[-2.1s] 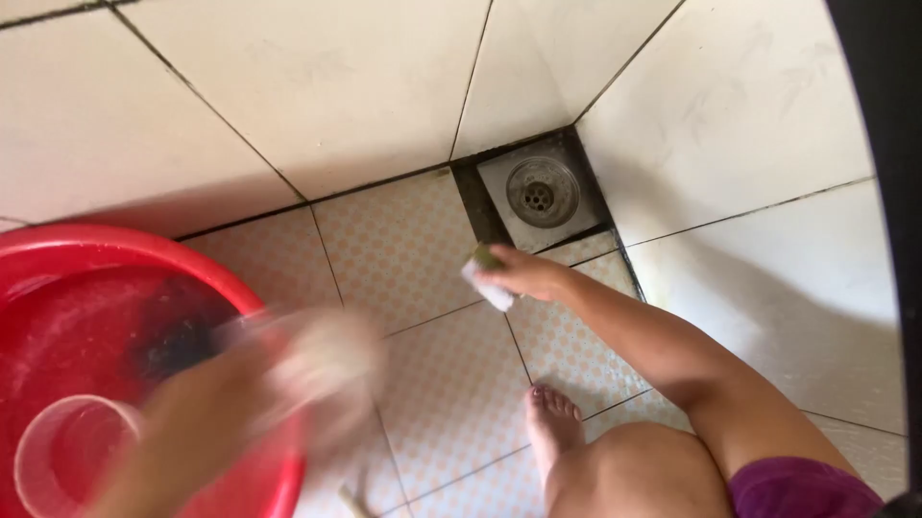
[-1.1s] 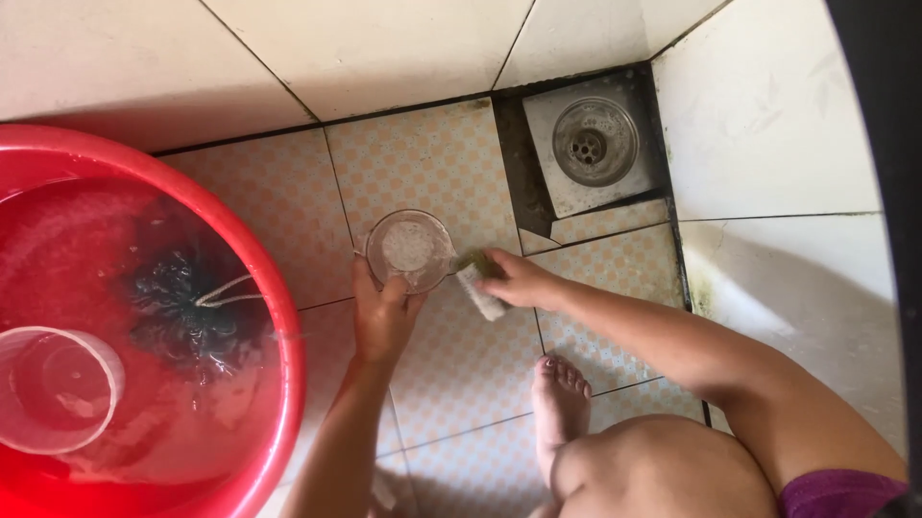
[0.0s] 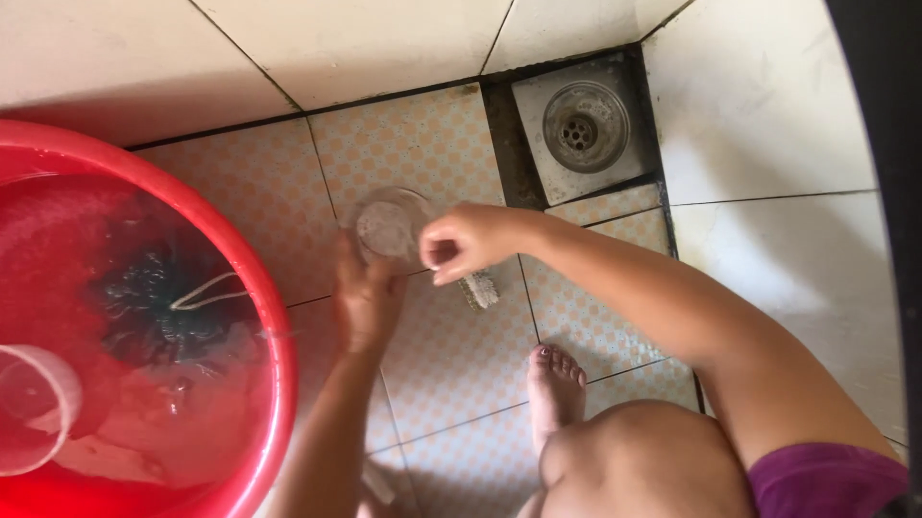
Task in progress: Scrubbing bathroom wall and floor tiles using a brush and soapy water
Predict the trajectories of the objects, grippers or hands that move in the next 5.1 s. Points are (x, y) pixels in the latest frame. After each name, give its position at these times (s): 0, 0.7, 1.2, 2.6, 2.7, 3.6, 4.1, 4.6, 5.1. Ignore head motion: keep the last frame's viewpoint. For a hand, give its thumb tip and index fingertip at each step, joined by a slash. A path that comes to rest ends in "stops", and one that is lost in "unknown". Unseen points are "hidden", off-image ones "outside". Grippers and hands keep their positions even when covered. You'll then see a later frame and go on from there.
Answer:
green scrub brush with white bristles: (480, 289) (469, 279) (467, 254) (433, 213) (448, 186) outside outside outside outside
clear plastic cup of white powder: (392, 230) (355, 232) stops
large red plastic basin: (108, 328) (108, 328) (35, 369) (192, 44) stops
left hand: (397, 265)/(392, 254) (349, 279)/(332, 240) (257, 344)/(217, 279) (372, 254)/(368, 245) (380, 266)/(369, 254) outside outside outside outside
right hand: (458, 293)/(449, 275) (467, 327)/(446, 273) (483, 283)/(475, 230) (452, 196)/(442, 190) (465, 178)/(454, 171) outside outside outside outside

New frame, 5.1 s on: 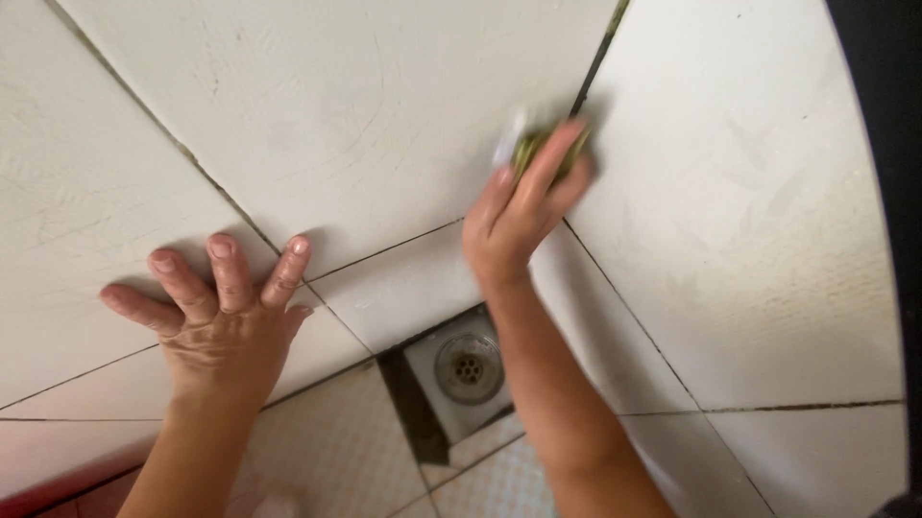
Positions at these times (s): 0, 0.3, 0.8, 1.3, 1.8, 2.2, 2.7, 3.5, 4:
green scrub brush with white bristles: (542, 148) (469, 237) (491, 228) (476, 237) (532, 201) (534, 194) (341, 305) (444, 245) (329, 291)
left hand: (299, 312)/(289, 260) (290, 287)/(306, 252) (352, 276)/(391, 234) (354, 271)/(398, 232) (353, 278)/(401, 237) (266, 331)/(298, 290) (238, 371)/(135, 346) (244, 397)/(214, 372) (373, 336)/(280, 280)
right hand: (495, 182)/(546, 148) (456, 243)/(488, 213) (496, 218)/(524, 187) (516, 200)/(543, 177) (468, 222)/(496, 201) (463, 218)/(507, 186) (373, 284)/(401, 274) (422, 253)/(480, 226) (440, 329)/(395, 289)

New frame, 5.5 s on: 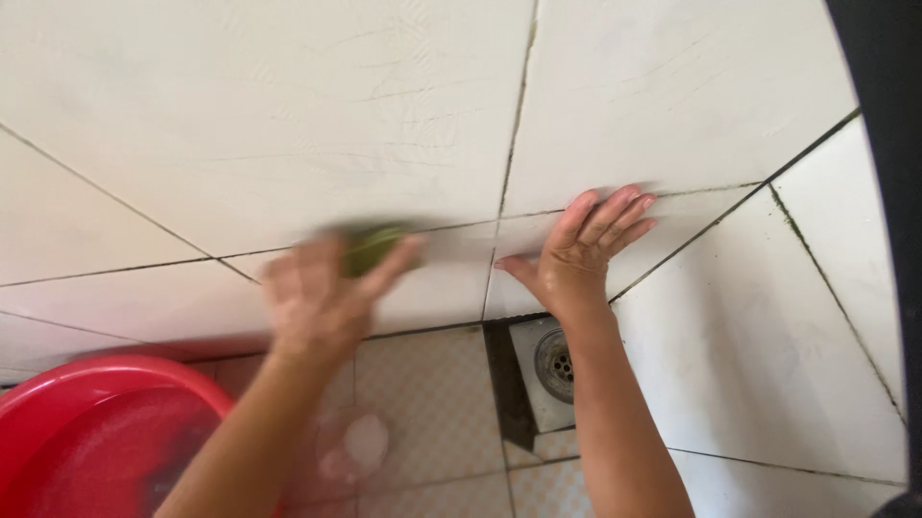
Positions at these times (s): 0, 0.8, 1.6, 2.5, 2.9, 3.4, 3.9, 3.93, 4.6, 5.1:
green scrub brush with white bristles: (372, 249) (452, 241) (376, 242) (349, 257) (280, 276) (151, 262) (131, 238) (90, 202) (169, 318) (96, 332)
left hand: (376, 281)/(434, 246) (434, 256)/(425, 235) (372, 278)/(435, 244) (343, 278)/(382, 244) (260, 303)/(311, 279) (220, 250)/(167, 234) (186, 243)/(86, 238) (161, 230)/(53, 216) (214, 282)/(151, 287) (143, 298)/(80, 306)
right hand: (499, 253)/(596, 201) (496, 255)/(595, 208) (507, 253)/(603, 207) (501, 263)/(603, 205) (482, 260)/(590, 169) (409, 266)/(508, 203) (413, 274)/(492, 213) (412, 275)/(491, 213) (411, 272)/(492, 211) (418, 275)/(488, 217)

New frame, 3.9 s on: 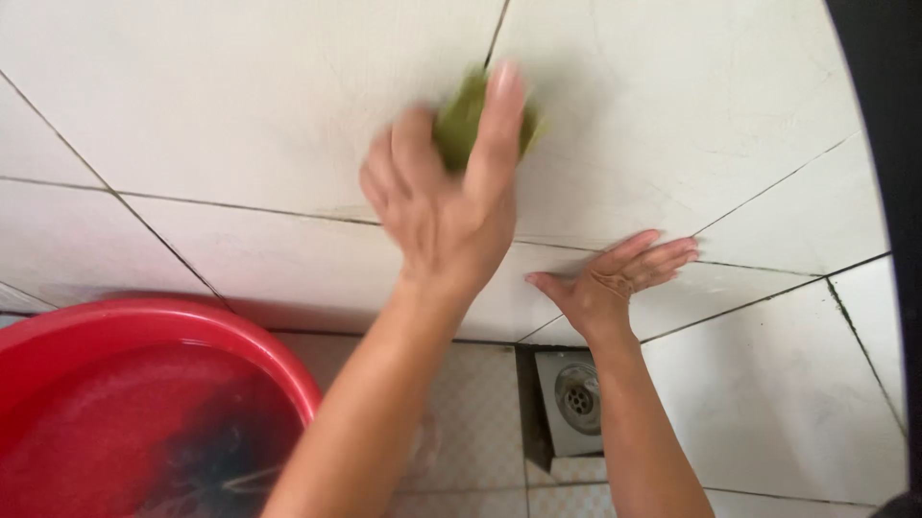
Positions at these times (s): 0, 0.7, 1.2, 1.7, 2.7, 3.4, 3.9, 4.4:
green scrub brush with white bristles: (483, 122) (425, 235) (325, 227) (397, 227) (485, 296) (652, 260) (655, 266) (773, 275)
left hand: (486, 162)/(488, 123) (457, 219)/(457, 204) (366, 212)/(344, 199) (417, 230)/(398, 209) (467, 282)/(493, 255) (412, 256)/(347, 168) (401, 257)/(352, 196) (382, 255)/(337, 189)
right hand: (530, 274)/(662, 241) (529, 271)/(658, 240) (530, 276)/(651, 243) (534, 280)/(646, 247) (538, 314)/(624, 248) (620, 254)/(631, 244) (596, 264)/(619, 254) (699, 266)/(716, 261)

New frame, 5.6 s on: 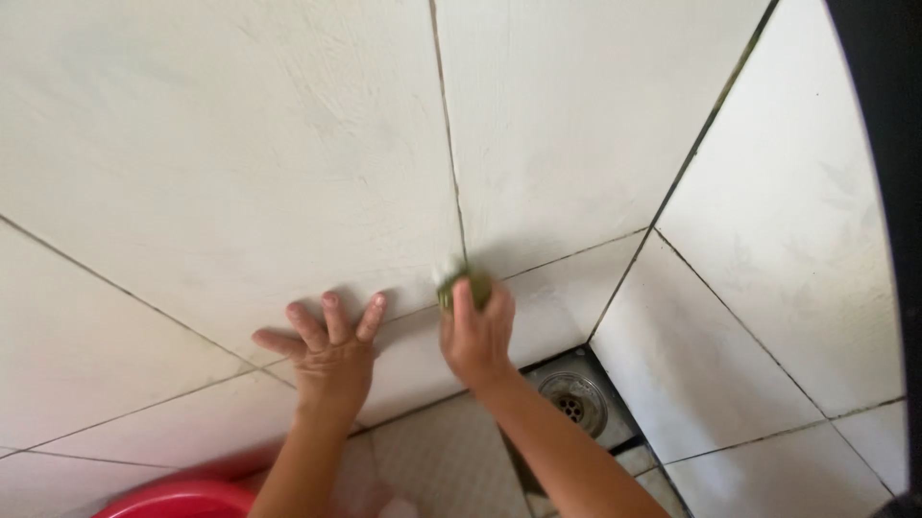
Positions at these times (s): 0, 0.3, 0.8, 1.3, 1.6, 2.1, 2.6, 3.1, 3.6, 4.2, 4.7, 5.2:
green scrub brush with white bristles: (462, 286) (434, 181) (480, 268) (597, 254) (574, 256) (572, 255) (627, 234) (533, 270) (489, 290) (540, 263) (570, 274) (466, 325)
left hand: (349, 324)/(377, 305) (349, 329)/(372, 305) (348, 336)/(377, 303) (329, 328)/(356, 307) (332, 326)/(361, 309) (350, 341)/(362, 313) (348, 346)/(359, 314) (347, 353)/(359, 314) (359, 351)/(368, 319) (355, 349)/(369, 317) (348, 348)/(372, 321) (364, 357)/(392, 335)
right hand: (447, 296)/(468, 272) (414, 233)/(422, 180) (460, 295)/(472, 256) (540, 268)/(569, 258) (528, 275)/(556, 259) (561, 263)/(614, 240) (567, 262)/(608, 231) (551, 264)/(577, 258) (512, 275)/(520, 264) (516, 279)/(534, 261) (527, 287)/(550, 275) (446, 341)/(458, 313)

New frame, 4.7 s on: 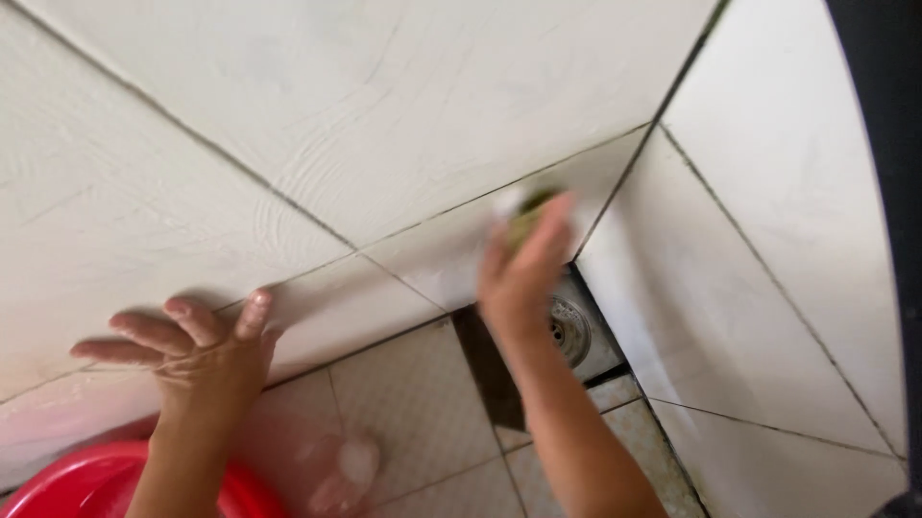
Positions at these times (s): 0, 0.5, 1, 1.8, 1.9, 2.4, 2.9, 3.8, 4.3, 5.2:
green scrub brush with white bristles: (530, 214) (387, 295) (390, 281) (321, 319) (387, 266) (551, 228) (549, 259) (517, 271) (477, 274) (472, 297)
left hand: (254, 323)/(249, 308) (269, 338)/(271, 330) (286, 363)/(210, 334) (277, 351)/(163, 330) (275, 352)/(167, 329) (353, 335)/(314, 286) (390, 309)/(391, 276) (389, 316)/(406, 289) (384, 319)/(394, 294) (378, 331)/(382, 301)
right hand: (469, 236)/(501, 217) (370, 310)/(364, 289) (377, 292)/(385, 268) (353, 294)/(357, 280) (380, 275)/(382, 256) (491, 243)/(531, 234) (522, 259)/(577, 254) (495, 268)/(559, 261) (467, 276)/(532, 266) (462, 291)/(504, 289)

